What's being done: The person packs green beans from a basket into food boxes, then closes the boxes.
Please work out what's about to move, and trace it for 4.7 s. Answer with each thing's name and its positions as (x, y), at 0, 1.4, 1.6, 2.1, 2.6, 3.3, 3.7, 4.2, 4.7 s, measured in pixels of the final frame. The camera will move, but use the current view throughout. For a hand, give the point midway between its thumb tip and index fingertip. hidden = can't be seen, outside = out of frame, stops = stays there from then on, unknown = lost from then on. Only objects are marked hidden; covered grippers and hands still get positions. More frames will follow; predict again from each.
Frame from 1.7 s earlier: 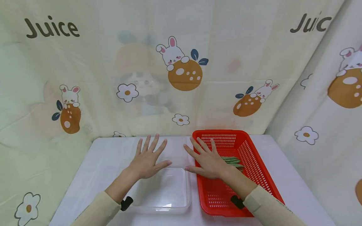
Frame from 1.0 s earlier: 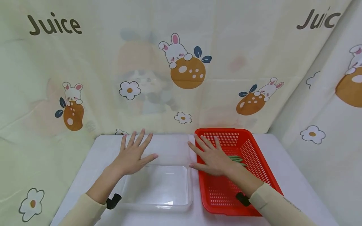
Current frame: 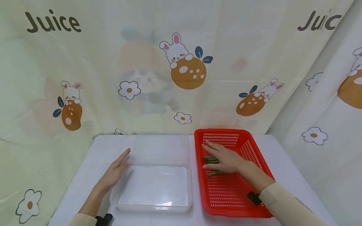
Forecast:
green bean: hidden hidden hidden (215, 154) (215, 146) (190, 139) (169, 144) (160, 159) (145, 164)
right hand: (208, 155) (220, 159) (219, 159) (219, 155) (215, 146) (195, 141) (174, 146) (156, 148) (144, 155)

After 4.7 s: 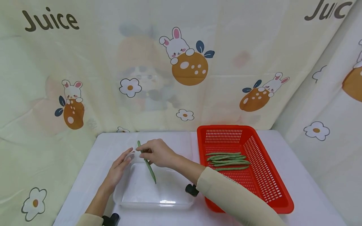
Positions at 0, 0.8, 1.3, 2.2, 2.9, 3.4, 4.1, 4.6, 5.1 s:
green bean: (147, 163) (136, 179) (135, 182) stops
right hand: (146, 153) (139, 166) (142, 172) (143, 171) (152, 155) (164, 147) (187, 138) (198, 137) (207, 139)

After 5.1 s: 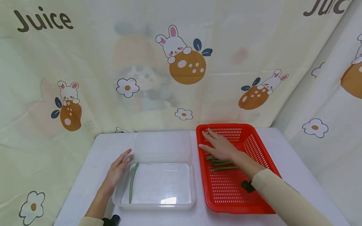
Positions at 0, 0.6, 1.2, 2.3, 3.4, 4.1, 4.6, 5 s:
green bean: hidden hidden hidden (214, 140) (182, 144) (156, 151) (146, 157) (142, 166)
right hand: (207, 139) (216, 147) (218, 154) (213, 140) (180, 136) (156, 138) (148, 144) (145, 153)

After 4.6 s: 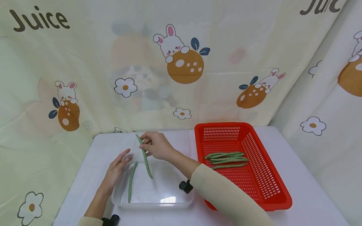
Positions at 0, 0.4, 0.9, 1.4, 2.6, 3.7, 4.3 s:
green bean: (145, 156) (141, 166) (134, 171) (137, 179) (138, 182) stops
right hand: (146, 144) (143, 153) (141, 160) (146, 165) (146, 148) (190, 128) (208, 129)

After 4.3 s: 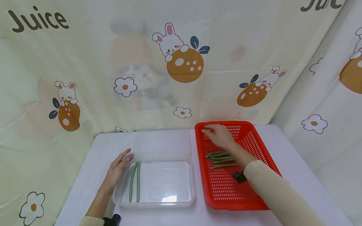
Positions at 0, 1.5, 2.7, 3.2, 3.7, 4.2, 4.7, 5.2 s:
green bean: (219, 152) (215, 154) (216, 147) (213, 139) (198, 137) (185, 138) (172, 143) (158, 148)
right hand: (209, 128) (216, 152) (216, 147) (209, 133) (196, 127) (182, 128) (169, 132) (156, 138)

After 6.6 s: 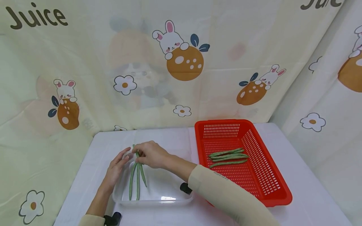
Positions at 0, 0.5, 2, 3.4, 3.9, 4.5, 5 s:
green bean: (141, 168) (141, 176) (136, 180) stops
right hand: (142, 156) (145, 163) (144, 169) (171, 135) (188, 132) (198, 133) (207, 134)

